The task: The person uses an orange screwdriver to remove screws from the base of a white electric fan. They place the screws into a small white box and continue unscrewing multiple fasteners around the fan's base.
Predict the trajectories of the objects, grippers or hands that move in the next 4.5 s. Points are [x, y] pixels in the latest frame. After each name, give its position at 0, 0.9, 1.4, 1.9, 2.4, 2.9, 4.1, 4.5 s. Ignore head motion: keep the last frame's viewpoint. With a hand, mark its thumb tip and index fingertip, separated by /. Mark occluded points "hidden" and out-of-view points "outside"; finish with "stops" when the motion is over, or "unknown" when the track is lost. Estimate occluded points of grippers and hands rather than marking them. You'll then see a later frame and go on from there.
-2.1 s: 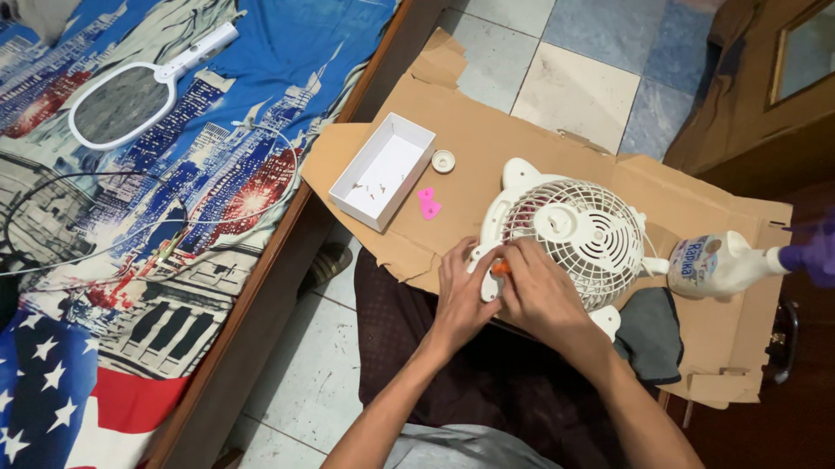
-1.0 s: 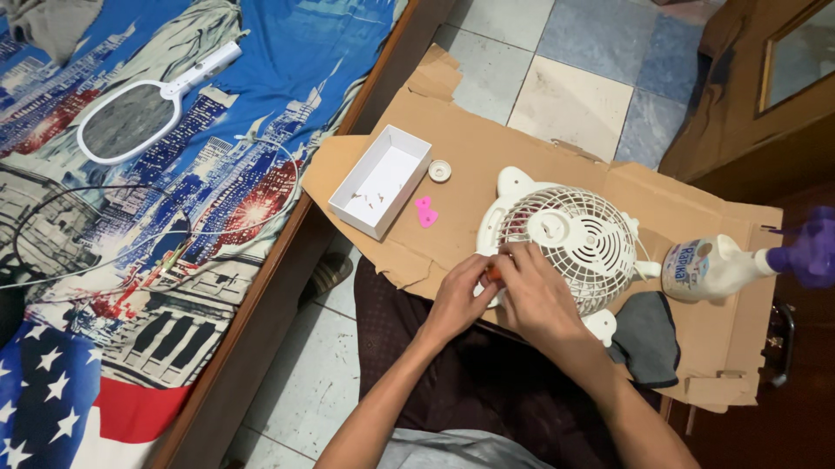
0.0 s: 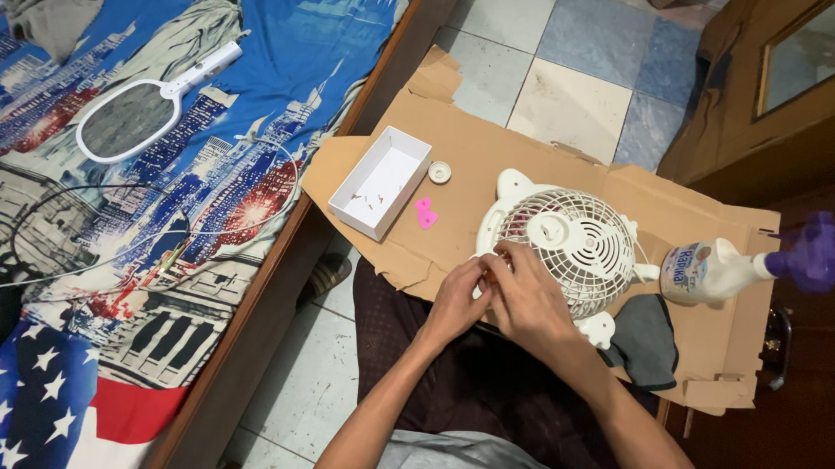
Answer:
orange screwdriver: [489, 278] [489, 277] [491, 276] [495, 272] [500, 273] [516, 272] [569, 311] [553, 324]
left hand: [493, 288]/[494, 266] [494, 287]/[493, 267] [496, 287]/[494, 270] [487, 291]/[494, 261] [488, 291]/[481, 264] [467, 281]/[469, 270] [461, 302]/[464, 282] [453, 308]/[457, 287]
right hand: [492, 287]/[488, 256] [494, 289]/[487, 257] [494, 286]/[489, 266] [488, 285]/[502, 253] [503, 284]/[502, 262] [520, 282]/[523, 258] [589, 317]/[596, 298] [567, 330]/[576, 313]

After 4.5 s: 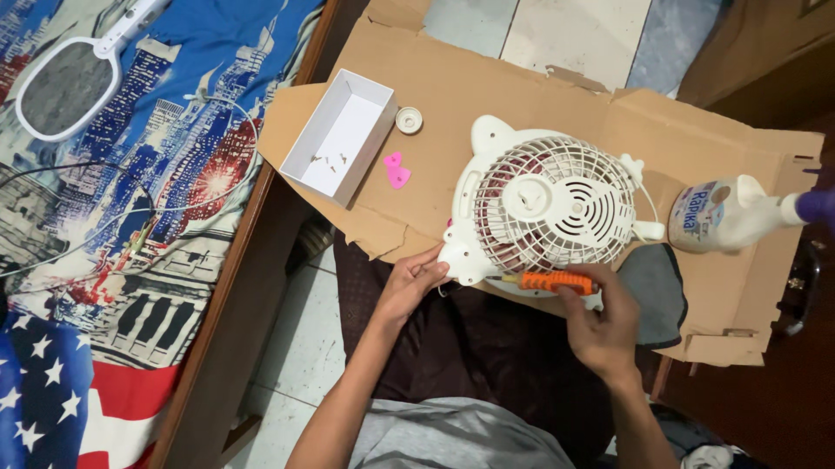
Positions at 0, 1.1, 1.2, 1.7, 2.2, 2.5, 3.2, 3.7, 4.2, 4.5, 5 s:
white electric fan: [548, 211] [549, 209] [549, 207] [552, 208] [552, 208] [552, 208] [551, 207] [546, 205] [552, 203] [554, 193] [556, 182]
orange screwdriver: [548, 280] [527, 242] [525, 238] [523, 226] [525, 222] [526, 223] [667, 294] [615, 281] stops
large pink plastic bow: hidden hidden [451, 220] [430, 241] [433, 181] [442, 163] [430, 163] stops
left hand: [445, 265]/[451, 241] [472, 272]/[444, 211] [476, 265]/[451, 207] [449, 271]/[422, 212] [444, 208]/[438, 144] [441, 196]/[441, 136] [464, 236]/[472, 236] [457, 231]/[469, 233] [454, 241]/[466, 232] [442, 239]/[451, 221] [428, 237]/[435, 218]
right hand: [562, 286]/[572, 268] [541, 246]/[552, 227] [538, 243]/[550, 225] [537, 233]/[548, 215] [541, 228]/[550, 211] [543, 229]/[551, 211] [639, 283]/[645, 278] [574, 291]/[611, 261] [580, 295]/[605, 262] [586, 285]/[614, 260] [577, 286]/[601, 255]

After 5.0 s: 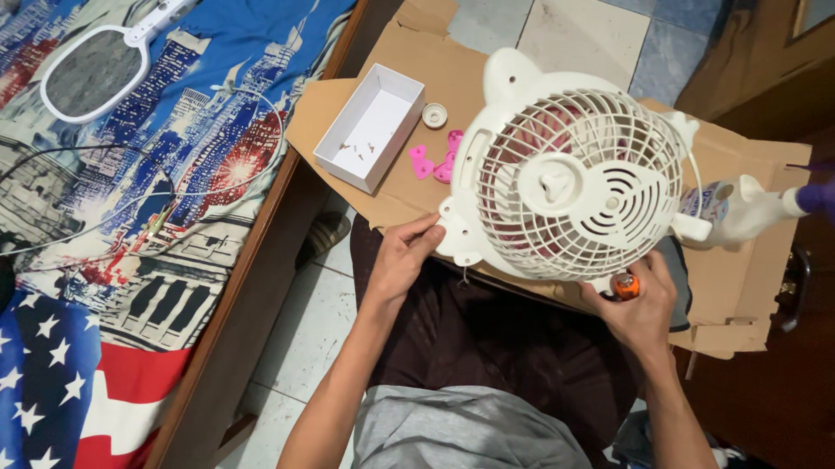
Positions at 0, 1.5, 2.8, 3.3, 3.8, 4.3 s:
white electric fan: [570, 180] [553, 178] [553, 178] [561, 180] stops
orange screwdriver: [625, 284] [550, 274] [552, 216] [544, 213] [552, 216] [548, 221]
left hand: [442, 232]/[449, 215] [471, 207]/[465, 173] [474, 217]/[466, 184] [487, 221]/[474, 185] [512, 231]/[521, 196] [518, 221]/[528, 203]
right hand: [585, 284]/[609, 253] [532, 276]/[547, 246] [557, 234]/[560, 207] [573, 240]/[549, 205] [581, 250]/[561, 211] [552, 239]/[570, 213]

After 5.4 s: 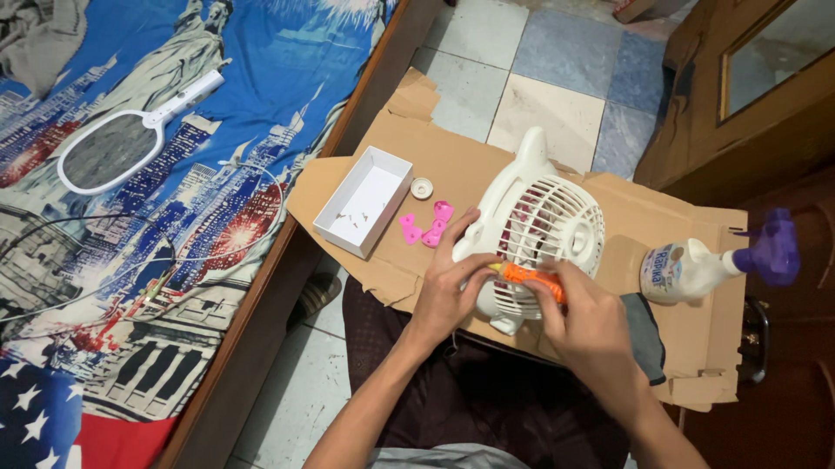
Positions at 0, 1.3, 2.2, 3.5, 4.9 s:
white electric fan: [532, 241] [529, 240] [533, 240] [482, 233] [510, 252]
orange screwdriver: [524, 276] [519, 267] [515, 273] [511, 329] [519, 359]
left hand: [492, 272]/[498, 258] [486, 271]/[489, 252] [477, 275]/[483, 242] [404, 246]/[404, 231] [425, 235]/[434, 222]
right hand: [533, 286]/[541, 267] [532, 289]/[527, 257] [526, 290]/[523, 265] [523, 342]/[522, 323] [518, 364]/[527, 323]

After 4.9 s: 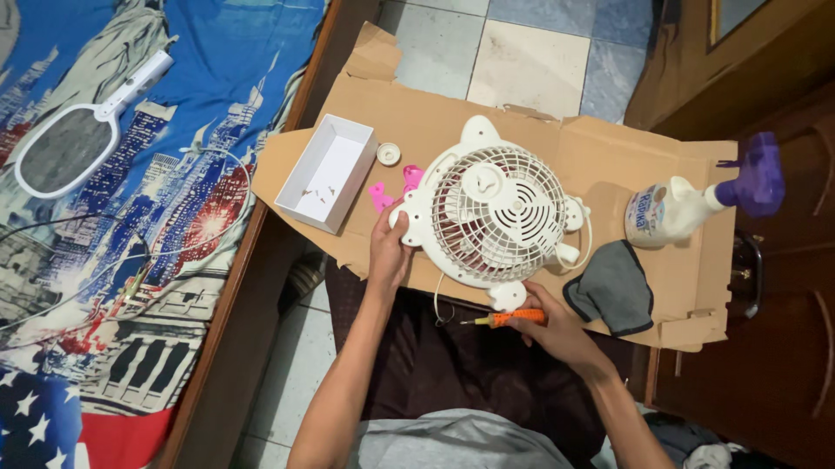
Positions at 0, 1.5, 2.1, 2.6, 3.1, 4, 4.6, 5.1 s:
orange screwdriver: [511, 318] [490, 291] [472, 282] hidden hidden [488, 271] [482, 275] [478, 279]
large pink plastic bow: [411, 179] [411, 179] [411, 179] [411, 179] [411, 179] [412, 182] [396, 193] [396, 193]
left hand: [403, 204]/[413, 189] [419, 244]/[420, 228] [440, 261]/[444, 246] [453, 262]/[447, 237] [413, 242]/[419, 239] [415, 205]/[408, 203] [450, 280]/[453, 258] [473, 291]/[475, 272]
right hand: [511, 323]/[519, 282] [490, 304]/[487, 285] [478, 305]/[470, 290] [470, 291]/[463, 275] [476, 286]/[470, 269] [481, 284]/[487, 278] [493, 295]/[476, 276] [475, 288]/[494, 280]

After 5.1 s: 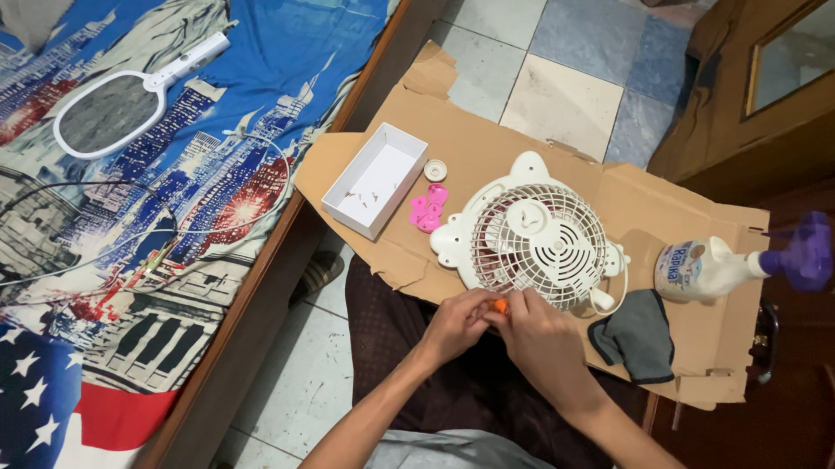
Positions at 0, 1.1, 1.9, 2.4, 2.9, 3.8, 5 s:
right hand: [495, 314]/[514, 309] [498, 319]/[500, 307] [491, 315]/[502, 304] [503, 319]/[495, 307] [507, 326]/[494, 310] [495, 305]/[510, 300] [501, 324]/[496, 295]

